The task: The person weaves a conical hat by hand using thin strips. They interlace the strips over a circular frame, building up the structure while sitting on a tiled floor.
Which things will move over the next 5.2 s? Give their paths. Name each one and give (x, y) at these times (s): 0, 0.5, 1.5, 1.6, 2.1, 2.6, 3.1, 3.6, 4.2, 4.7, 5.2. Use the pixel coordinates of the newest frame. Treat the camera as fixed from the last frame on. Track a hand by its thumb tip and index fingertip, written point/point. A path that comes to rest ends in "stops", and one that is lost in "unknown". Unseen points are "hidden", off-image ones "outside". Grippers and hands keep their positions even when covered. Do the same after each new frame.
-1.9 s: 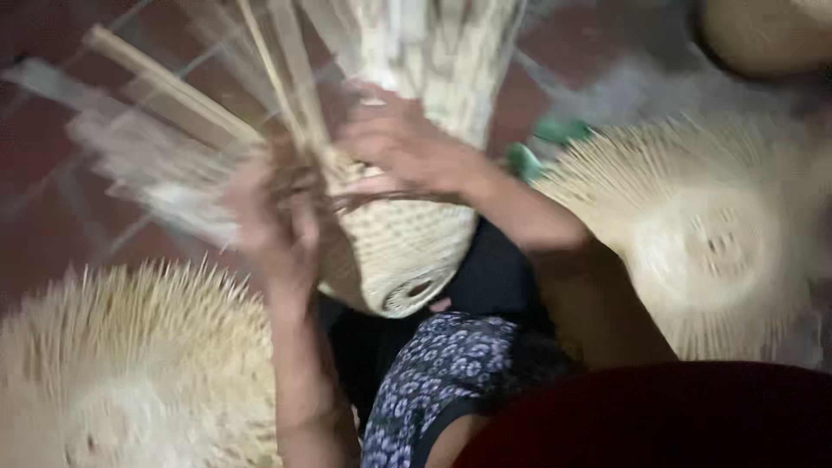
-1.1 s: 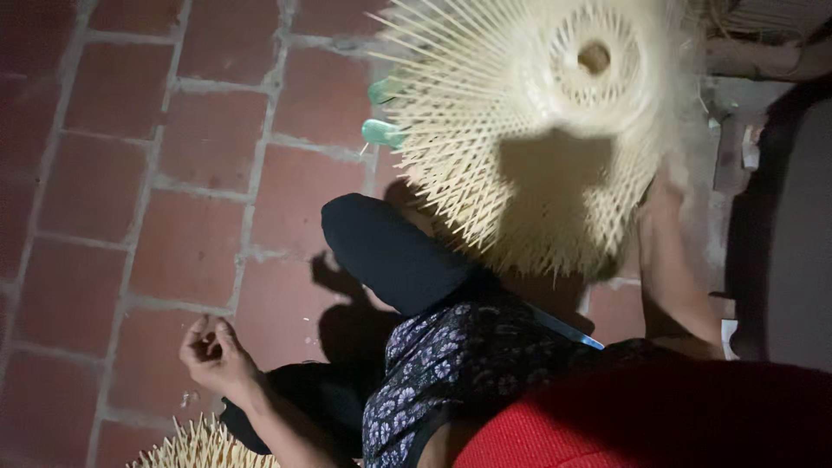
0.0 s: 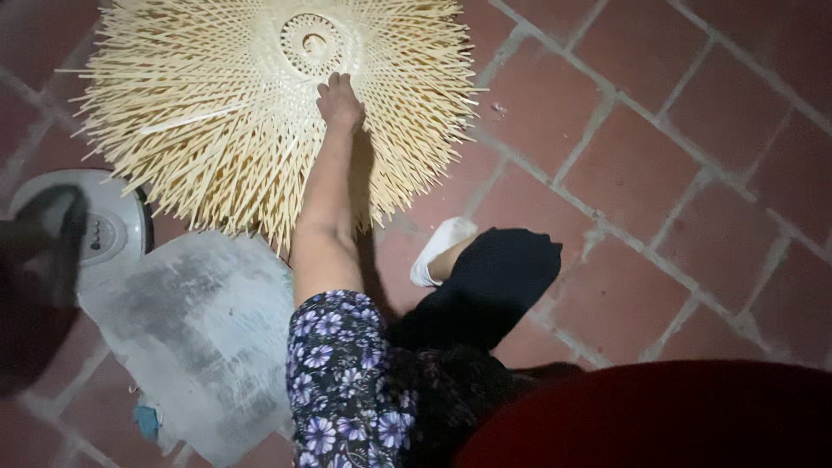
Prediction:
woven bamboo hat piece: (296, 65) (293, 95) (645, 68) (672, 103) (685, 222) (655, 265) (695, 319) (683, 313) (689, 323) (689, 325) (681, 314)
left hand: (365, 103)/(349, 70) (349, 127)/(320, 77) (632, 147)/(610, 106) (629, 199)/(630, 156) (595, 320)/(602, 306) (562, 373)/(573, 340) (663, 297)/(673, 289) (683, 263)/(703, 209) (699, 272)/(751, 227) (694, 255)/(728, 218) (695, 261)/(704, 256)
right hand: (735, 257)/(761, 266) (745, 273)/(783, 274) (675, 272)/(712, 245) (698, 276)/(741, 248) (652, 305)/(702, 276) (634, 319)/(671, 314) (711, 293)/(748, 287) (715, 275)/(738, 280) (721, 266)/(747, 270) (709, 320)/(725, 318) (714, 252)/(735, 235)

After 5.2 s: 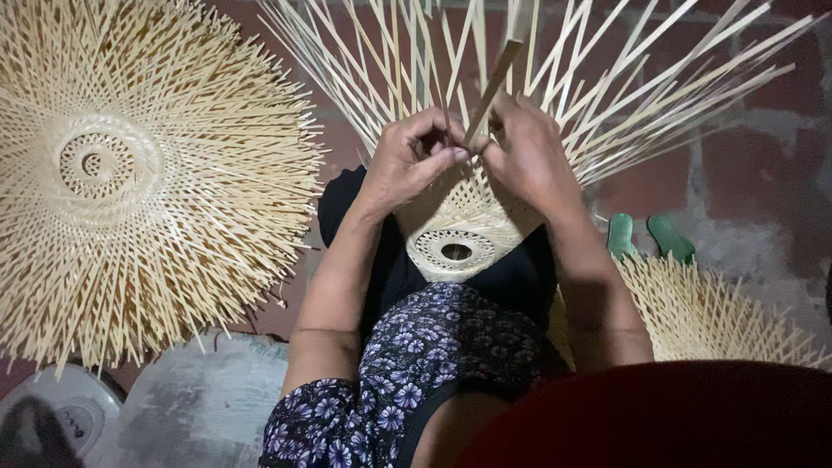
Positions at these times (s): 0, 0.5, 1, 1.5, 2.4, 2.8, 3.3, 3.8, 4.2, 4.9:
woven bamboo hat piece: (471, 192) (469, 193) (470, 193) (478, 197) (488, 196) (490, 195) (486, 197) (488, 194) (478, 186) (482, 191)
left hand: (460, 150)/(460, 144) (463, 146)/(463, 129) (471, 143)/(470, 120) (479, 140)/(473, 121) (486, 151)/(473, 125) (469, 147)/(467, 131) (473, 151)/(472, 143) (469, 145)/(465, 130) (435, 146)/(433, 128) (457, 147)/(454, 126)
right hand: (476, 137)/(481, 117) (486, 141)/(487, 135) (491, 132)/(484, 130) (495, 136)/(497, 129) (516, 140)/(516, 130) (505, 134)/(505, 130) (475, 119)/(491, 107) (482, 109)/(507, 79) (488, 102)/(511, 81) (483, 102)/(494, 91)

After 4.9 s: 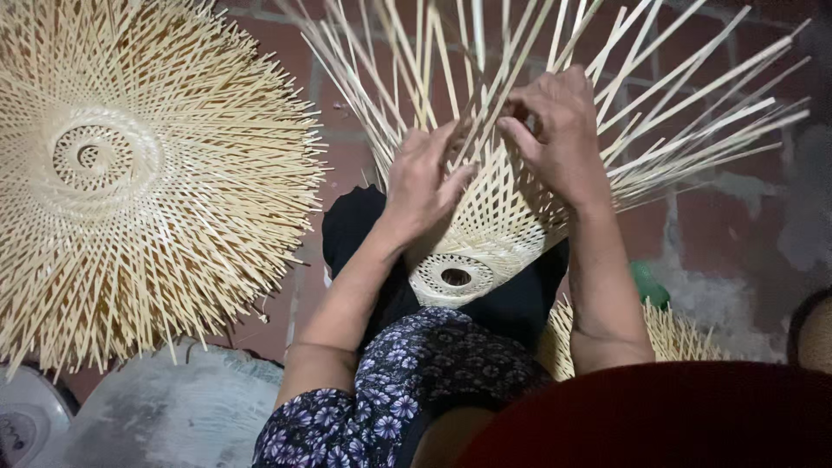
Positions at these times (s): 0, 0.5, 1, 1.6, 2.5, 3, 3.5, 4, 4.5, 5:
left hand: (466, 162)/(466, 142) (480, 162)/(472, 151) (468, 163)/(475, 157) (473, 165)/(474, 164) (470, 155)/(464, 147) (462, 144)/(448, 138) (469, 167)/(467, 160) (451, 156)/(453, 152) stops
right hand: (495, 123)/(506, 114) (506, 143)/(511, 132) (495, 102)/(518, 98) (472, 139)/(502, 139) (492, 115)/(504, 101) (476, 107)/(490, 79) (492, 108)/(508, 108) (464, 139)/(472, 129) (475, 119)/(494, 114) (472, 132)/(476, 113)

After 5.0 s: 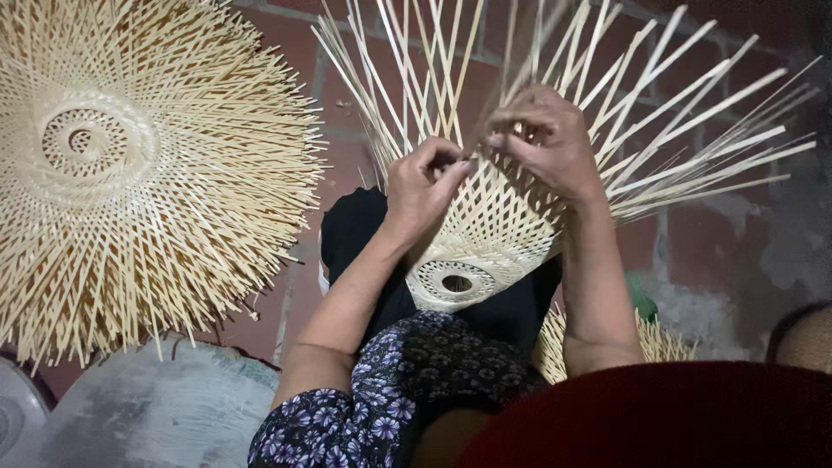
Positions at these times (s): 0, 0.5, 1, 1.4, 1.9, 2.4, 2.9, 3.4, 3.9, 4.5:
woven bamboo hat piece: (489, 208) (475, 208) (491, 213) (523, 217) (513, 221) (524, 219) (516, 224) stops
left hand: (465, 162)/(461, 158) (418, 157)/(413, 132) (447, 168)/(450, 158) (517, 173)/(518, 154) (485, 177)/(483, 144) (510, 183)/(508, 145) (510, 179)/(512, 176) (502, 186)/(509, 175) (513, 191)/(510, 183) (497, 187)/(504, 176)
right hand: (486, 140)/(491, 123) (491, 111)/(509, 118) (555, 103)/(549, 124) (626, 126)/(618, 141) (561, 126)/(559, 143) (562, 116)/(560, 135) (552, 128)/(558, 128) (523, 154)/(531, 149) (534, 127)/(558, 105) (518, 164)/(527, 155)

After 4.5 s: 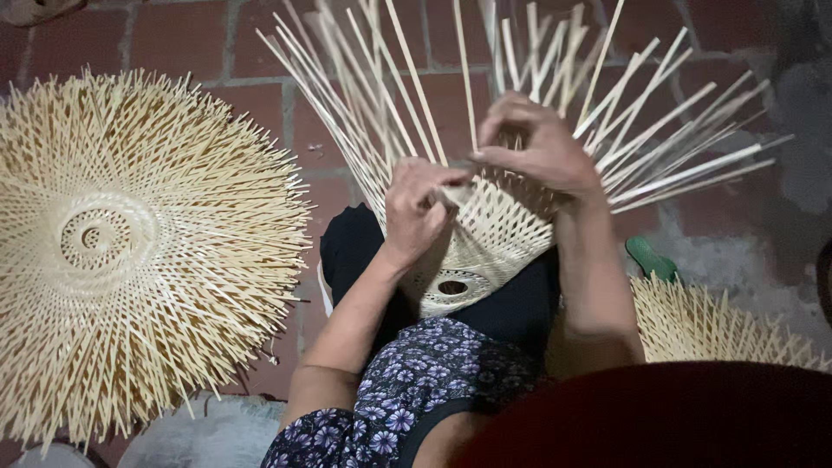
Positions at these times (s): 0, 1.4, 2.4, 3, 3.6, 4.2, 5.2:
woven bamboo hat piece: (484, 221) (479, 213) (476, 212) (474, 212) (473, 210) (460, 201) (498, 211)
left hand: (460, 187)/(462, 176) (454, 178)/(446, 182) (447, 187)/(442, 175) (446, 179)/(451, 182) (444, 181)/(440, 176) (397, 161)/(392, 163) (468, 172)/(454, 161)
right hand: (473, 161)/(480, 150) (468, 140)/(476, 119) (437, 152)/(448, 133) (439, 158)/(449, 142) (455, 136)/(463, 129) (502, 104)/(506, 124) (548, 128)/(540, 136)

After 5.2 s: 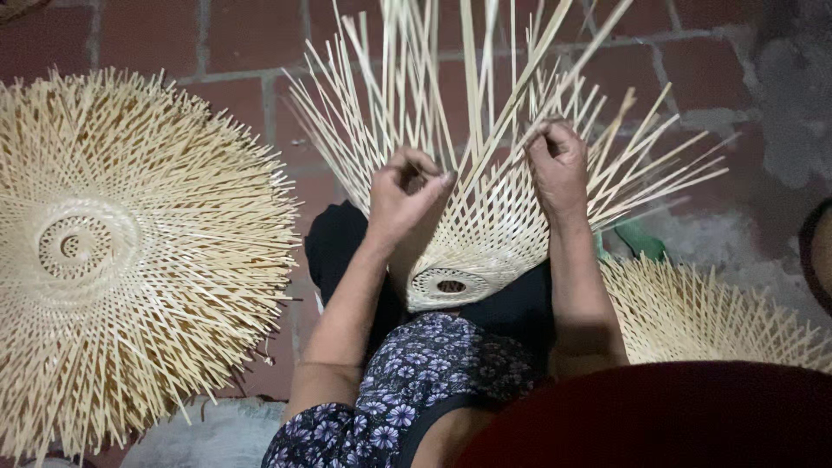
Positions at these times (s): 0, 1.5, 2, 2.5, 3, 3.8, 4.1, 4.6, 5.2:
woven bamboo hat piece: (484, 214) (475, 222) stops
left hand: (451, 178)/(437, 167) (462, 189)/(455, 178) (457, 189)/(456, 190) (464, 194)/(462, 185) (463, 188)/(451, 181) (456, 193)/(454, 188) (469, 200)/(460, 197) (456, 186)/(441, 183) (450, 197)/(438, 193)
right hand: (528, 131)/(521, 139) (484, 168)/(487, 150) (516, 128)/(520, 110) (471, 150)/(477, 144) (487, 170)/(490, 163) (475, 146)/(481, 141) (446, 171)/(466, 161) (472, 145)/(486, 146) (464, 142)/(467, 126)

